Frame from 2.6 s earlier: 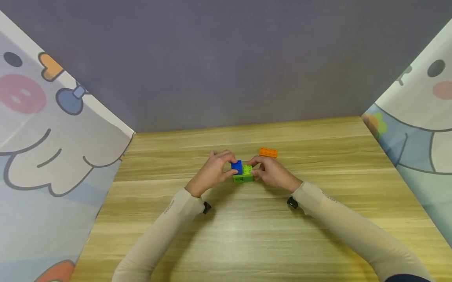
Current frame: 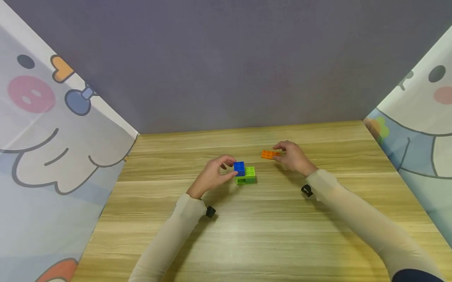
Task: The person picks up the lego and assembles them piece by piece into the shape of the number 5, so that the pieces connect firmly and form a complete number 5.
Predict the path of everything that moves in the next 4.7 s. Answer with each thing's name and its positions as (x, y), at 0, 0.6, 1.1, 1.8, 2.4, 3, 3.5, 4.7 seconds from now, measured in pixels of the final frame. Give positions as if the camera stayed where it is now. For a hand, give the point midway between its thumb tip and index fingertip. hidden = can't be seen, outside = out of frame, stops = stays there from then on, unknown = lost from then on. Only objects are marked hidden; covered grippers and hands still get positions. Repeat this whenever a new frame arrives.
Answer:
orange flat lego plate: (270, 155) (270, 155) (271, 157) (274, 156) (266, 148) (255, 153) (248, 160) (244, 165)
right hand: (275, 155) (278, 161) (280, 161) (282, 159) (274, 152) (263, 157) (257, 165) (251, 169)

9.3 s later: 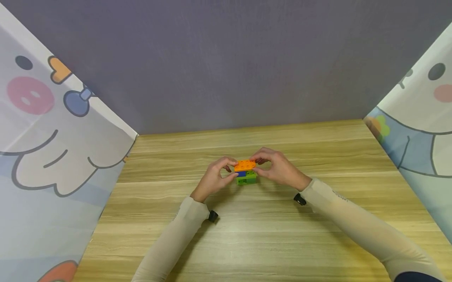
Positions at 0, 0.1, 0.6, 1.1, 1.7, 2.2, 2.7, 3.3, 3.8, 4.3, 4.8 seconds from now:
orange flat lego plate: (245, 165) (245, 165) (243, 157) (238, 146) (237, 145) (240, 146) (241, 146) (242, 149) (242, 152) (245, 154) (249, 153)
blue and green lego assembly: (246, 177) (247, 177) (245, 173) (243, 166) (243, 167) (245, 168) (246, 168) (247, 170) (247, 170) (249, 171) (251, 168)
left hand: (238, 173) (239, 173) (236, 163) (230, 152) (228, 150) (233, 154) (235, 159) (236, 162) (237, 163) (242, 165) (244, 163)
right hand: (252, 169) (253, 168) (256, 163) (250, 169) (250, 172) (252, 175) (253, 176) (253, 178) (253, 176) (253, 176) (257, 174)

